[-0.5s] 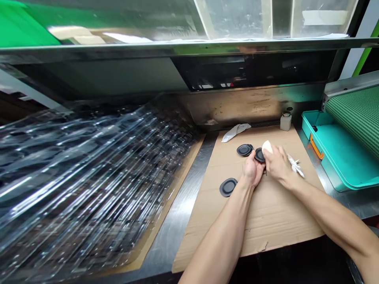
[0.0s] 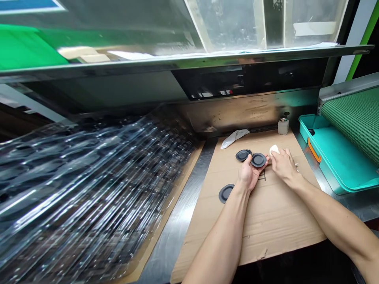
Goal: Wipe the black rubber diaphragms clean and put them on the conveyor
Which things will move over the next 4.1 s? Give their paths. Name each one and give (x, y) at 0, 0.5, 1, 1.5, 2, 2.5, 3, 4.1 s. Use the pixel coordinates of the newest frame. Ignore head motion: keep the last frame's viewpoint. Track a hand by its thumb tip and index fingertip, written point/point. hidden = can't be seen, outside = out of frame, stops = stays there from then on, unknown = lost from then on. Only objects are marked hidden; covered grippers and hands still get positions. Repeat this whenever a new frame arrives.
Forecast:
black rubber diaphragm: (258, 160) (253, 155) (254, 153) (258, 156) (255, 154) (251, 153) (248, 151) (254, 156)
cream half-round sponge: (274, 151) (270, 157) (270, 157) (264, 152) (265, 144) (268, 146) (267, 156) (274, 149)
left hand: (252, 154)/(262, 151) (246, 152)/(258, 147) (244, 150)/(260, 146) (250, 149)/(261, 148) (246, 148)/(259, 147) (241, 150)/(252, 145) (238, 148)/(255, 143) (245, 149)/(259, 148)
right hand: (271, 157)/(270, 155) (269, 164)/(271, 164) (268, 165)/(270, 162) (266, 156)/(264, 151) (267, 149)/(265, 144) (268, 153)/(268, 149) (267, 161)/(268, 158) (269, 157)/(271, 143)

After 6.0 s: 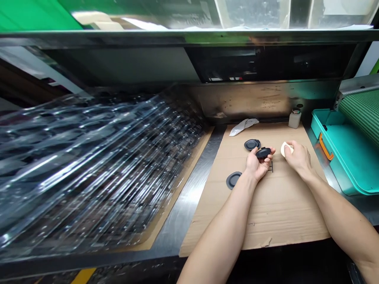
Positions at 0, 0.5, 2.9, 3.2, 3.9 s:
black rubber diaphragm: (252, 144) (252, 144) hidden hidden (280, 256)
cream half-round sponge: (286, 149) (280, 157) (287, 162) stops
right hand: (287, 147)/(286, 144) (284, 149)/(283, 154) (373, 189)/(368, 179) outside outside

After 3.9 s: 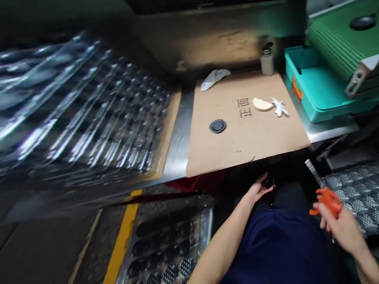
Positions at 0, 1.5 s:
orange air blow gun: (327, 202) (286, 203)
left hand: (269, 174)/(270, 176) (262, 171)/(265, 172)
right hand: (320, 200)/(317, 197) (286, 207)/(290, 209)

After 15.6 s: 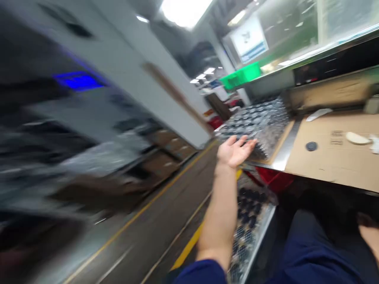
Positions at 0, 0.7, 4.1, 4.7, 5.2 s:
clear plastic tray: hidden hidden hidden (305, 182) (322, 183)
left hand: (234, 138)/(243, 136) (319, 153)/(316, 141) (344, 206)/(346, 162) (263, 203)/(263, 191) (270, 191)/(273, 180)
right hand: (357, 217)/(353, 216) (345, 149)/(342, 142) unknown

